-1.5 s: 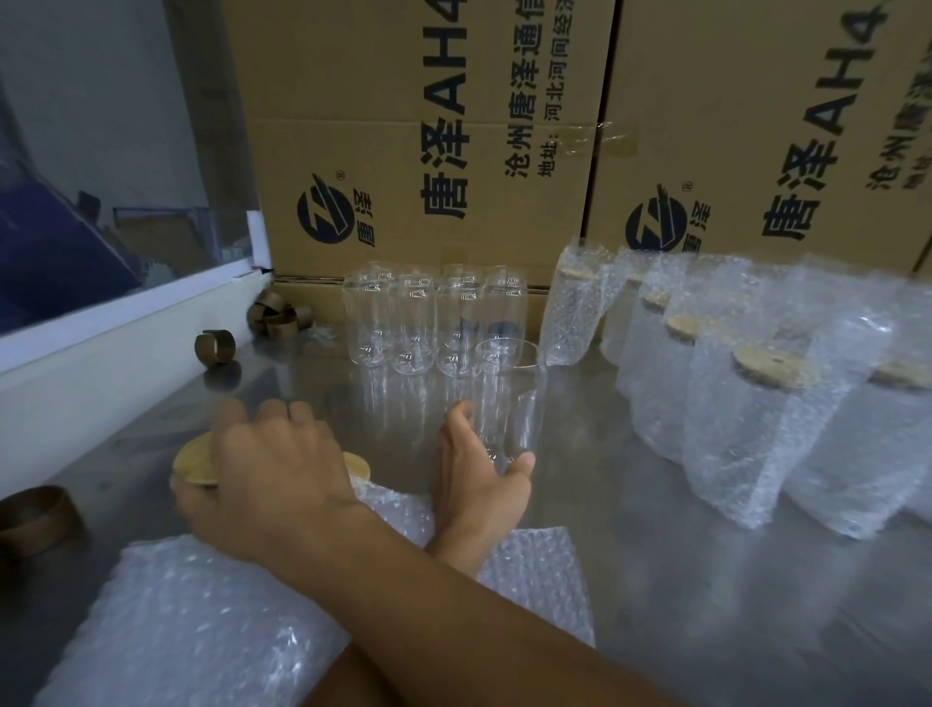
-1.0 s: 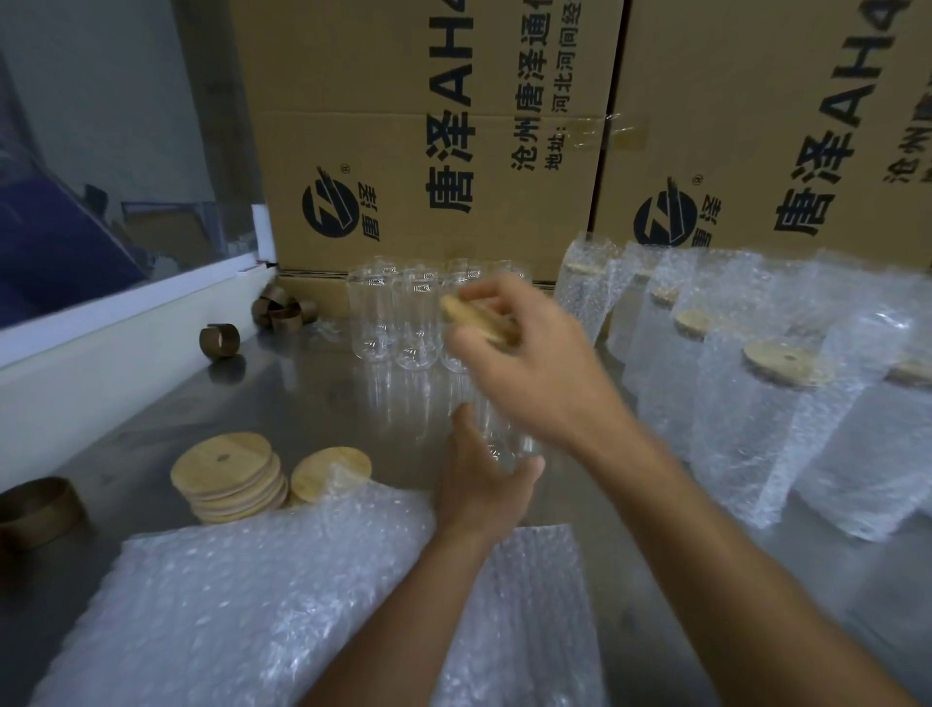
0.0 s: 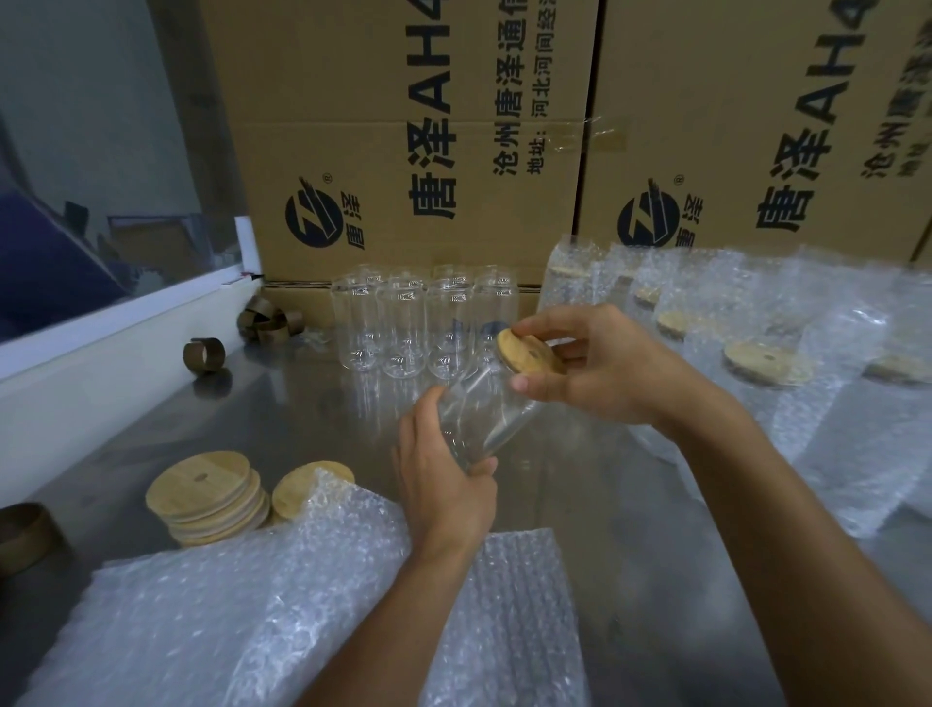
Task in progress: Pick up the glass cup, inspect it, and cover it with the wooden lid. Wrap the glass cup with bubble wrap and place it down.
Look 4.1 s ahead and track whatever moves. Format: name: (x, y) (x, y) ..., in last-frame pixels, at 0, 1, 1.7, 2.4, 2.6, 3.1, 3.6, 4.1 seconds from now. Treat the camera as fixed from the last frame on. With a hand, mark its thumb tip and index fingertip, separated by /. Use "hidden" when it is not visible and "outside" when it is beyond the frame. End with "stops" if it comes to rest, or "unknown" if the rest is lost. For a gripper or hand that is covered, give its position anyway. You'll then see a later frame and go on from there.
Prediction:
clear glass cup: (491, 408) (509, 396) (509, 377) (565, 391) stops
round wooden lid: (530, 354) (538, 325) (511, 300) (573, 332) stops
bubble wrap bag: (469, 605) (469, 605) (469, 605) (467, 607) (468, 588) (486, 511) (510, 363) (440, 375)
left hand: (488, 458)/(442, 383) (525, 447)/(458, 371) (549, 423)/(452, 367) (486, 550)/(487, 523) (467, 512)/(484, 516) (470, 372)/(481, 378) (409, 355)/(389, 349) (356, 308)/(275, 279)
right hand: (506, 382)/(505, 327) (501, 316)/(528, 303) (478, 386)/(516, 334) (525, 396)/(585, 354) (525, 387)/(601, 341) (472, 375)/(487, 319) (561, 289)/(558, 332) (501, 356)/(508, 381)

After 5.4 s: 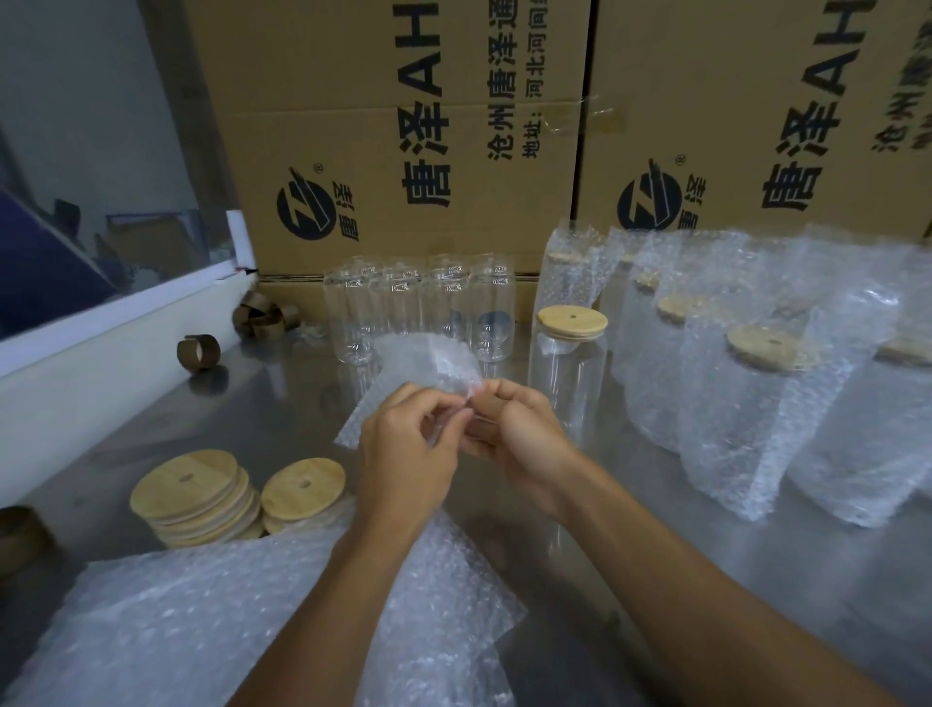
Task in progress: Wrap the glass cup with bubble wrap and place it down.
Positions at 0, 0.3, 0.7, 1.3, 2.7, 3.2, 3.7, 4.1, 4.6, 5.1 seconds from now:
clear glass cup: (565, 382) (565, 382) (565, 382) (565, 382) (502, 378) (494, 382) (461, 400) (465, 407) (467, 422) (474, 420)
round wooden lid: (571, 319) (571, 319) (571, 319) (571, 319) (567, 336) (528, 314) (465, 335) (464, 337) (463, 347) (475, 348)
bubble wrap bag: (412, 376) (360, 394) (434, 424) (428, 418) (416, 414) (452, 430) (456, 444) (466, 434) (470, 408) (479, 404)
left hand: (463, 410)/(462, 409) (455, 412)/(452, 420) (416, 401)/(429, 412) (416, 415)/(419, 414) (411, 408)/(409, 409) (410, 403)/(419, 409) (406, 406)/(416, 406) (412, 378)/(421, 381) (411, 317)/(422, 319) (495, 378)/(479, 363)
right hand: (460, 399)/(460, 396) (466, 430)/(454, 439) (494, 444)/(514, 448) (528, 341)/(596, 298) (490, 376)/(485, 371) (464, 410)/(487, 350) (481, 437)/(485, 376) (506, 367)/(507, 348) (508, 304)/(509, 314) (540, 310)/(542, 321)

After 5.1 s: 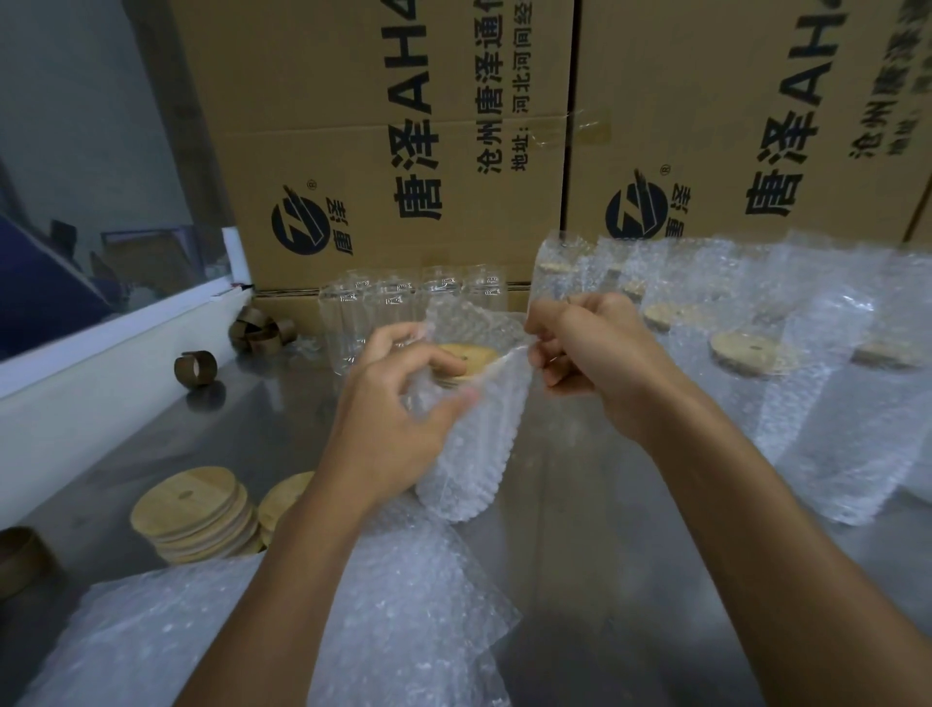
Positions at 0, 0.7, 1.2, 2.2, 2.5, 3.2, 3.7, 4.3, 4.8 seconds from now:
clear glass cup: (465, 431) (486, 429) (481, 441) (475, 446) (463, 442) (438, 404) (528, 380) (567, 330) (568, 329)
round wooden lid: (466, 360) (486, 361) (484, 366) (475, 370) (457, 368) (416, 316) (537, 320) (576, 288) (576, 282)
bubble wrap bag: (469, 415) (487, 410) (477, 426) (474, 428) (464, 422) (435, 370) (527, 361) (566, 311) (566, 312)
left hand: (485, 389)/(469, 375) (425, 355)/(411, 368) (383, 333)/(415, 335) (442, 359)/(407, 325) (507, 431)/(476, 374) (446, 324)/(424, 308) (488, 430)/(451, 401) (492, 475)/(468, 473) (491, 470)/(468, 472)
right hand: (528, 322)/(530, 333) (527, 303)/(542, 352) (537, 313)/(546, 356) (479, 420)/(473, 360) (472, 400)/(468, 341) (449, 482)/(436, 394) (494, 443)/(518, 397) (536, 366)/(585, 351) (536, 362)/(594, 347)

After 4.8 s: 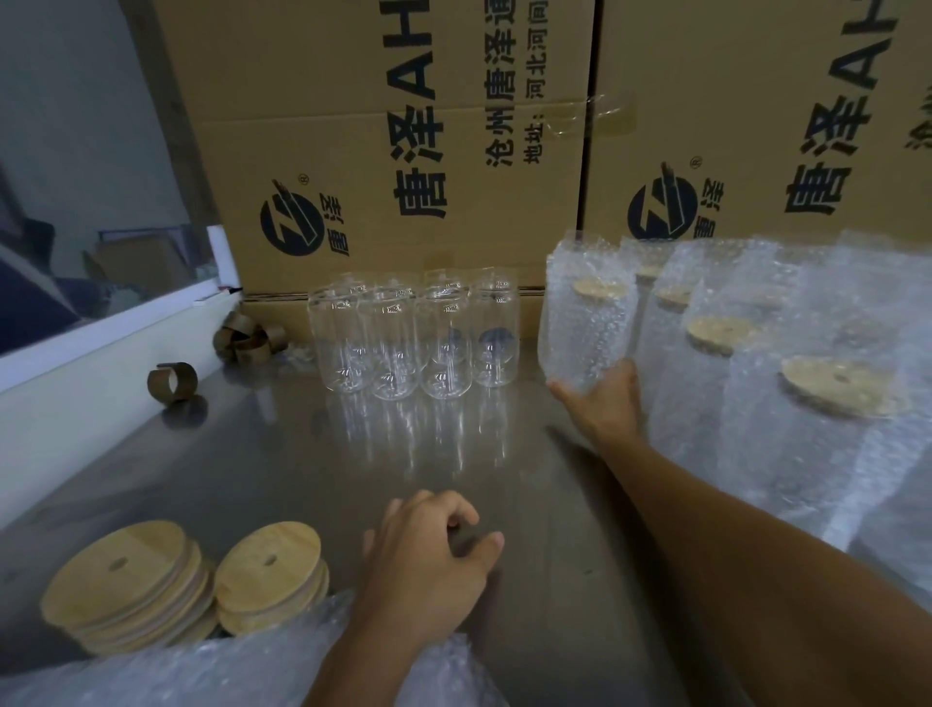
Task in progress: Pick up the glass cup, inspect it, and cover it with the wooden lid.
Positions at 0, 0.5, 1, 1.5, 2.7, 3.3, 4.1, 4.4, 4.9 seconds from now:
clear glass cup: (444, 341) (444, 341) (451, 354) (501, 429) (494, 451) (497, 451) (523, 455) (529, 459) (528, 471)
left hand: (503, 518)/(476, 520) (498, 513)/(472, 520) (497, 515)/(473, 526) (532, 519)/(433, 411) (488, 543)/(447, 442) (498, 539)/(448, 437) (572, 559)/(497, 448) (550, 549)/(484, 420) (555, 528)/(523, 485)
right hand: (551, 379)/(617, 362) (440, 350)/(451, 299) (465, 339)/(466, 345) (522, 381)/(521, 409) (556, 379)/(532, 387) (513, 370)/(525, 378) (591, 331)/(549, 351) (566, 342)/(562, 370) (552, 368)/(533, 316)

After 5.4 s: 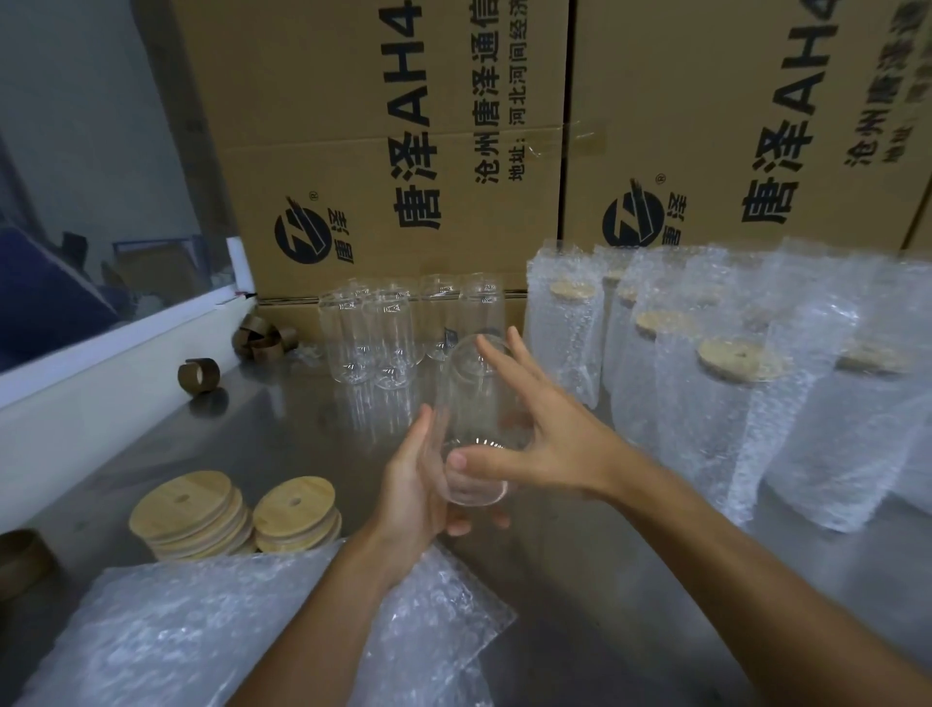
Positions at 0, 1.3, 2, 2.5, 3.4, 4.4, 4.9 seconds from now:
clear glass cup: (476, 420) (470, 407) (483, 412) (478, 406) (505, 401) (533, 385) (511, 403)
left hand: (433, 400)/(481, 401) (463, 418)/(431, 425) (435, 404)/(454, 446) (443, 402)/(453, 419) (497, 465)/(480, 386) (512, 450)/(517, 444) (523, 478)/(548, 481)
right hand: (452, 459)/(470, 330) (530, 332)/(510, 362) (535, 335)/(500, 345) (506, 346)/(492, 356) (520, 333)/(530, 298) (534, 318)/(549, 305) (506, 350)/(487, 347)

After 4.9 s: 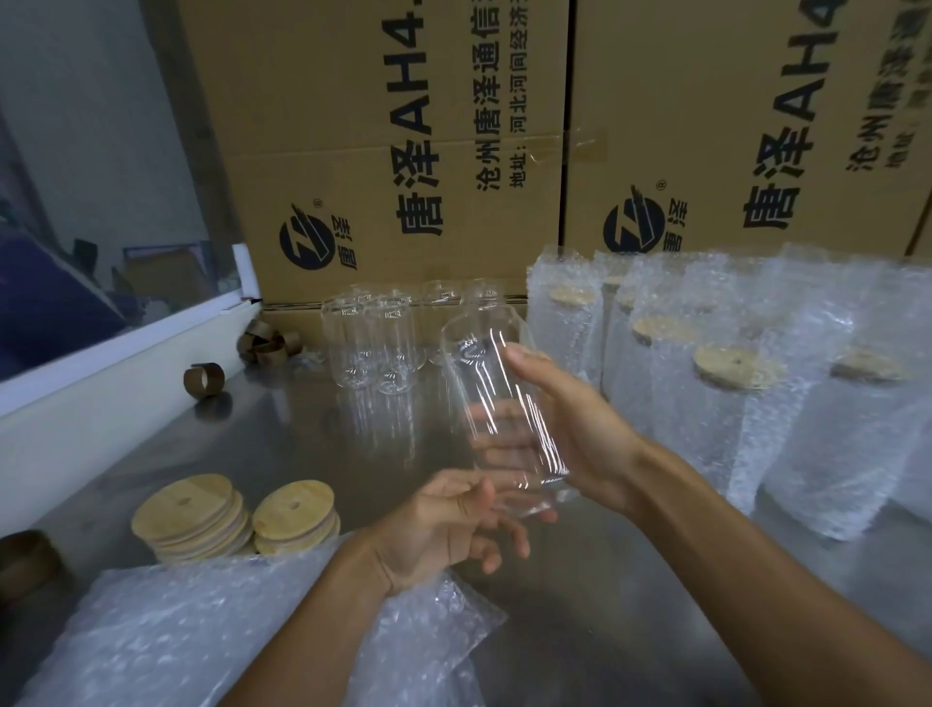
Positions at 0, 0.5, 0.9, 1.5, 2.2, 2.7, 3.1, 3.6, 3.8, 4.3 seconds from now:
clear glass cup: (505, 410) (501, 400) (514, 407) (507, 408) (494, 430) (491, 434) (491, 434) (491, 434) (480, 430) (475, 428)
round wooden lid: (293, 509) (293, 509) (293, 509) (293, 509) (270, 510) (367, 394) (479, 355) (573, 372) (548, 388) (509, 381)
left hand: (516, 484)/(544, 487) (473, 428)/(542, 479) (474, 427)/(551, 505) (414, 446)/(429, 448) (344, 510)/(355, 464) (411, 380)/(384, 376) (476, 340)/(438, 347) (516, 451)/(438, 384) (514, 460)/(443, 389) (514, 463)/(457, 374)
right hand: (500, 358)/(485, 354) (492, 356)/(528, 320) (548, 330)/(505, 348) (486, 383)/(535, 337) (472, 413)/(519, 354) (499, 348)/(504, 314) (475, 365)/(473, 311) (546, 352)/(539, 379) (539, 359)/(527, 383) (485, 382)/(496, 332)

